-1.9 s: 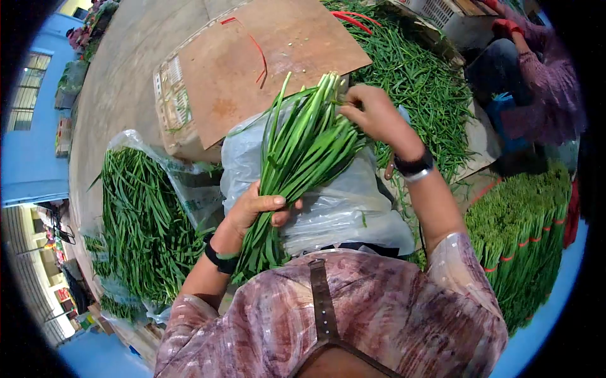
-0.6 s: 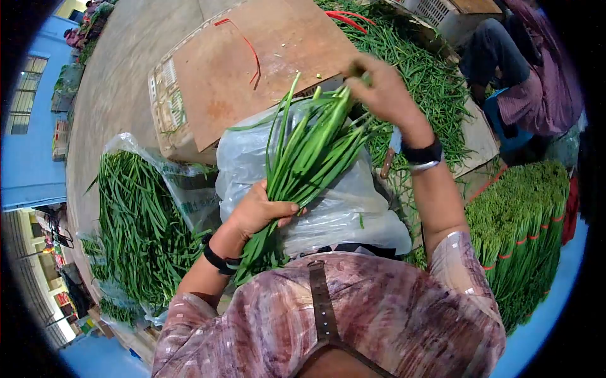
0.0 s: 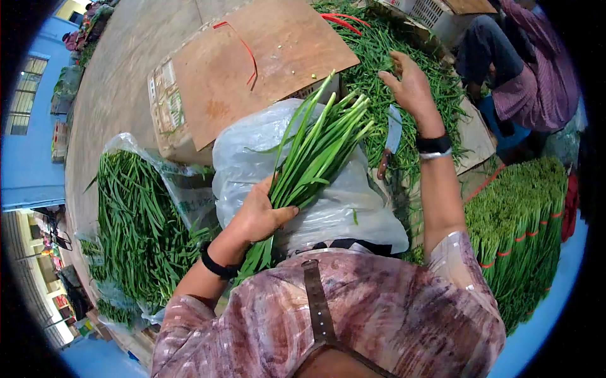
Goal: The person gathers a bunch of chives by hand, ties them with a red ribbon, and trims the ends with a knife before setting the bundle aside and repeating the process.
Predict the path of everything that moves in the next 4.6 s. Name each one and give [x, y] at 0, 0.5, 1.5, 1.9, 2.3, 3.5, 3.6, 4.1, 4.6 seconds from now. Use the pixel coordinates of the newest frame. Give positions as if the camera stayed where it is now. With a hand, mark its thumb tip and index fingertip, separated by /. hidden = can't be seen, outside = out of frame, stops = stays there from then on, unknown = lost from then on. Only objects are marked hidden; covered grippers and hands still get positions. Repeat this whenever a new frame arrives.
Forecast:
bunch of green chives: [301, 170] [278, 144] [291, 151] [282, 149] [282, 146] [271, 155] [271, 157] [272, 150] [278, 149]
left hand: [296, 212]/[298, 183] [257, 186]/[263, 130] [279, 191]/[284, 147] [256, 180]/[272, 143] [259, 180]/[273, 143] [257, 181]/[281, 151] [257, 180]/[281, 152] [257, 176]/[276, 149] [261, 176]/[283, 152]
right hand: [378, 72]/[387, 59] [353, 83]/[347, 67] [339, 112]/[347, 112] [364, 96]/[367, 94] [325, 111]/[338, 105] [304, 81]/[292, 60] [303, 93]/[285, 83] [387, 51]/[385, 44] [407, 86]/[413, 63]

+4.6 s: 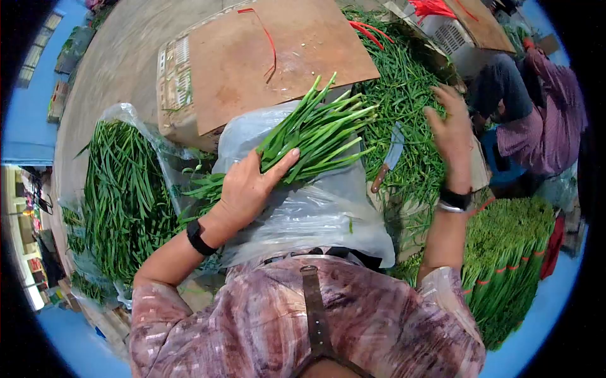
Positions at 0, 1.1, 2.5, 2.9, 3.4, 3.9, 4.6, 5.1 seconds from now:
bunch of green chives: [292, 148] [272, 152] [273, 155] [276, 156] [273, 155] [277, 155] stops
left hand: [268, 174]/[297, 152] [243, 161]/[263, 137] [245, 162]/[264, 137] [247, 164]/[266, 142] [245, 159]/[261, 134] [248, 163]/[268, 139] stops
right hand: [427, 111]/[436, 89] [329, 123]/[326, 117] [339, 134]/[342, 127] [399, 117]/[400, 117] [336, 161]/[339, 154] [332, 120]/[332, 106] [365, 94]/[362, 96] [348, 126]/[345, 109]

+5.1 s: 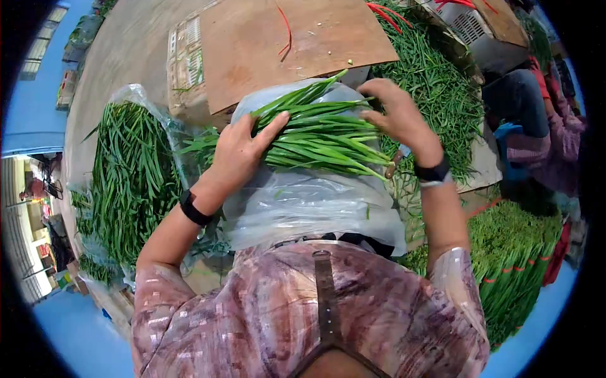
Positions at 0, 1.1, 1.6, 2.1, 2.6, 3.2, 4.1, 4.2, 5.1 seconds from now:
bunch of green chives: [294, 134] [289, 131] [292, 132] [299, 128] [300, 128] [276, 156] [266, 172] [270, 175] [386, 10]
left hand: [261, 139]/[286, 115] [254, 153]/[287, 123] [257, 154]/[290, 128] [260, 156]/[289, 127] [258, 152]/[290, 123] [266, 183]/[288, 161] [267, 187]/[287, 177] [272, 195]/[290, 186] [298, 39]/[339, 26]
right hand: [367, 107]/[364, 89] [362, 87]/[372, 66] [345, 114]/[350, 105] [391, 82]/[391, 93] [373, 123]/[379, 103] [404, 51]/[402, 54] [280, 172]/[243, 134] [272, 166]/[242, 136] outside

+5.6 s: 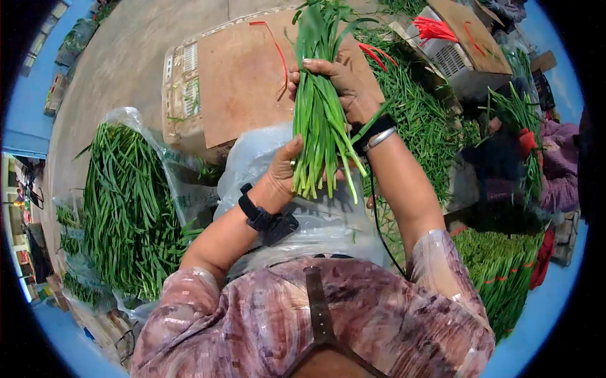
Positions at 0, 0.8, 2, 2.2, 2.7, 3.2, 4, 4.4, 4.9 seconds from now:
bunch of green chives: [317, 94] [311, 84] [308, 75] [310, 76] [323, 81] [332, 83] [329, 76] [322, 71] [319, 73]
left hand: [297, 134]/[346, 124] [331, 110]/[344, 104] [338, 107]/[344, 106] [344, 107]/[348, 109] [355, 113]/[356, 114] [362, 124]/[359, 123] [350, 113]/[353, 112] [356, 116]/[354, 115] [360, 122]/[354, 109]
right hand: [306, 60]/[295, 70] [403, 106]/[398, 111] [367, 106]/[370, 108] [361, 115]/[365, 118] [359, 128]/[364, 133] [374, 98]/[376, 96] [379, 79]/[373, 83] [411, 107]/[411, 105] [347, 81]/[346, 79]

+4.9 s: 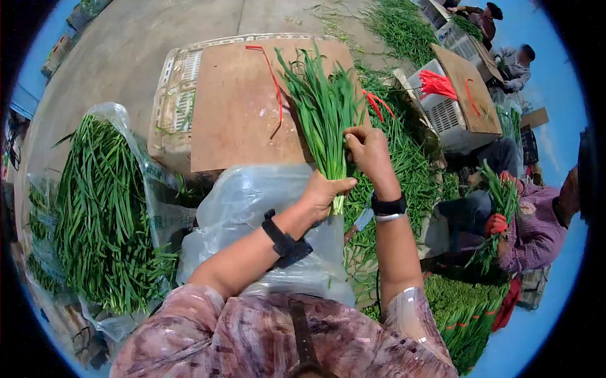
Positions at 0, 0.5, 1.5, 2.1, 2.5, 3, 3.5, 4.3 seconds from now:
left hand: [354, 181]/[350, 166] [348, 179]/[343, 171] [346, 180]/[345, 173] [349, 176]/[352, 170] [352, 182]/[348, 172] [351, 180]/[348, 172] [351, 182]/[351, 174] [356, 188]/[332, 153]
right hand: [349, 136]/[347, 132] [344, 136]/[349, 136] [344, 131]/[347, 139] [362, 136]/[361, 137] [378, 146]/[381, 149] [410, 165]/[408, 153] [437, 147]/[436, 137] [336, 151]/[348, 139]

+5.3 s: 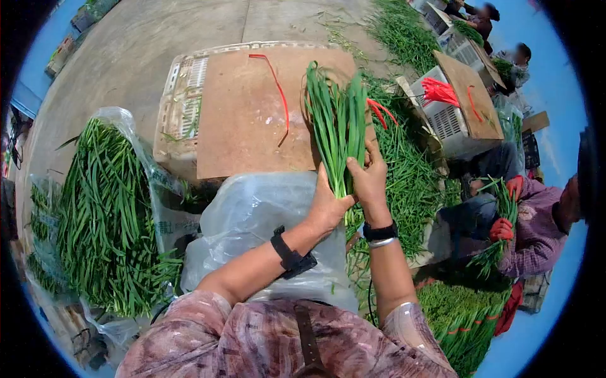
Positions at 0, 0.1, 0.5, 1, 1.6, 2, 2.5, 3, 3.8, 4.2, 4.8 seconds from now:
bunch of green chives: [339, 130] [336, 130] [329, 136] [326, 138] [325, 134] [327, 131] [321, 132] [319, 133] [320, 131] [322, 136] [328, 140]
left hand: [359, 195]/[343, 161] [358, 192]/[339, 160] [348, 193]/[338, 166] [346, 193]/[348, 177] [329, 181]/[337, 174] [319, 180]/[325, 171] [327, 166]/[343, 165] [323, 173]/[335, 170] [327, 175]/[337, 173] [336, 192]/[342, 184] [334, 186]/[347, 180]
right hand: [348, 159]/[361, 142] [350, 158]/[356, 145] [344, 157]/[358, 142] [351, 139]/[354, 125] [338, 159]/[337, 154] [346, 156]/[351, 143] [332, 160]/[328, 149] [332, 162]/[338, 154] [329, 159]/[329, 156] [321, 153]/[332, 157] [356, 146]/[359, 151]

